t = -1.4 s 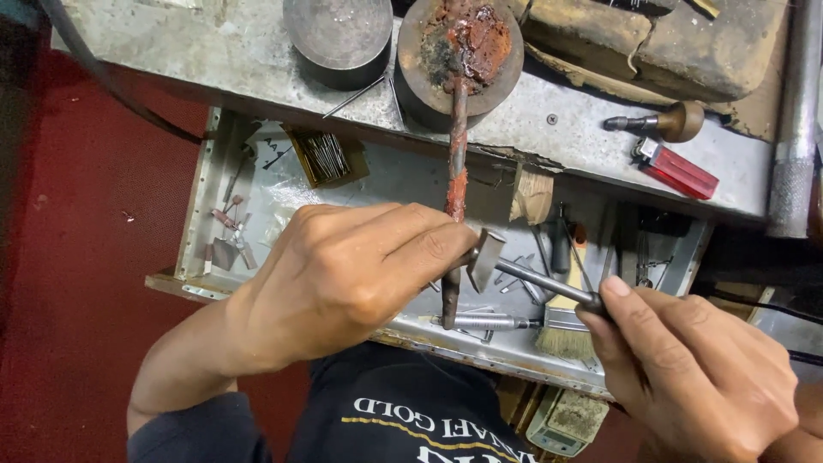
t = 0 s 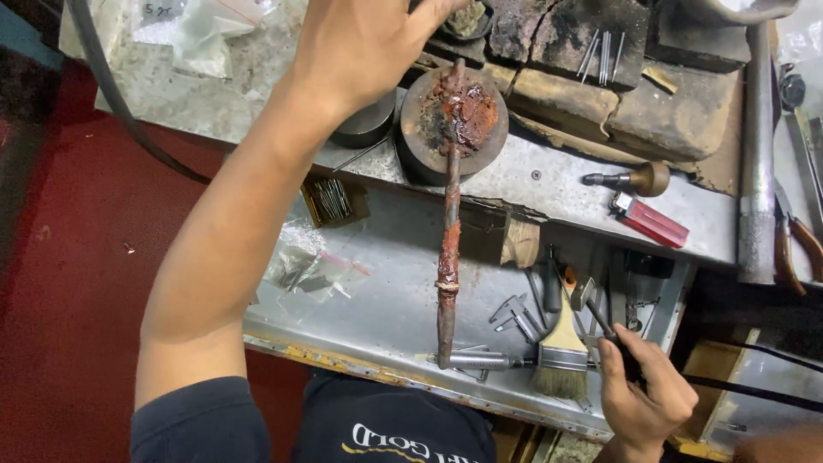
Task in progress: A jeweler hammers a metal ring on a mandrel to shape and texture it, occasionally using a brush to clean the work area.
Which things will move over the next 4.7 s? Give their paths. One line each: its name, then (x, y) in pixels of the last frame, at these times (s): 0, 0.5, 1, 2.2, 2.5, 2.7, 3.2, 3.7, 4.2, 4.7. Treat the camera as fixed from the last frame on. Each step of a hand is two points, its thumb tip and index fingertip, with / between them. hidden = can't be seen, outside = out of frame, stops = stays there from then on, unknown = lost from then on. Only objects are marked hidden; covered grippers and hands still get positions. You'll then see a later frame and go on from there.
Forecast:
small steel hammer with dark handle: (603, 322) (591, 316) (592, 314) (581, 311) (580, 311) (579, 311) (581, 312) (581, 315) (583, 322) (584, 322)
thin steel punch: hidden (278, 94) (300, 79) (294, 81) (293, 85) (293, 86) (295, 87) (329, 230) (411, 311) (419, 310)
right hand: (604, 338)/(619, 328) (593, 332)/(609, 321) (592, 330)/(608, 320) (584, 326)/(598, 318) (582, 326)/(597, 318) (582, 326)/(597, 318) (583, 326)/(597, 319) (584, 330)/(599, 323) (588, 340)/(601, 332) (588, 340)/(604, 331)

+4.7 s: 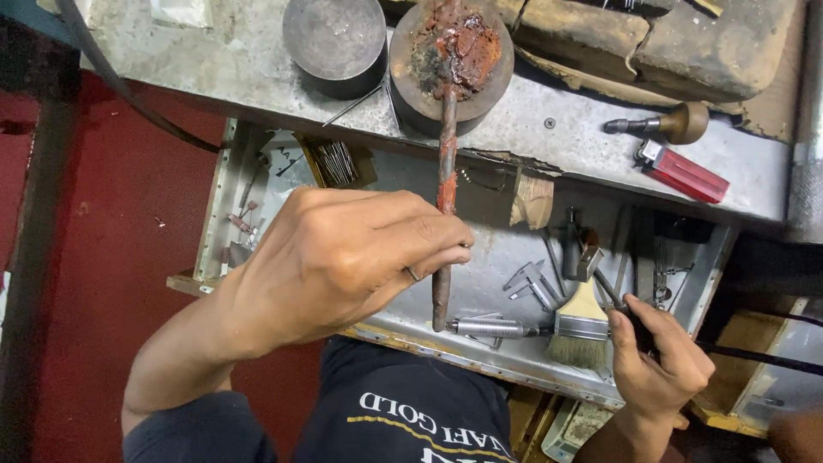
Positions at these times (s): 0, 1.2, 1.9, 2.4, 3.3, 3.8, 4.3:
small steel hammer with dark handle: (608, 291) (596, 308) (621, 276) (612, 267) (635, 273) (557, 293) (655, 278)
thin steel punch: (413, 273) (426, 282) (296, 180) (319, 179) (356, 177) (341, 195) (385, 212)
left hand: (467, 254)/(463, 242) (475, 240)/(457, 244) (354, 154)/(358, 133) (362, 149)/(358, 134) (348, 183)/(376, 162) (350, 202)/(363, 159) (383, 228)/(398, 186)
right hand: (612, 309)/(630, 300) (605, 318)/(628, 299) (628, 294)/(652, 274) (616, 285)/(637, 270) (621, 293)/(624, 280) (534, 298)/(508, 290) (628, 293)/(613, 283)

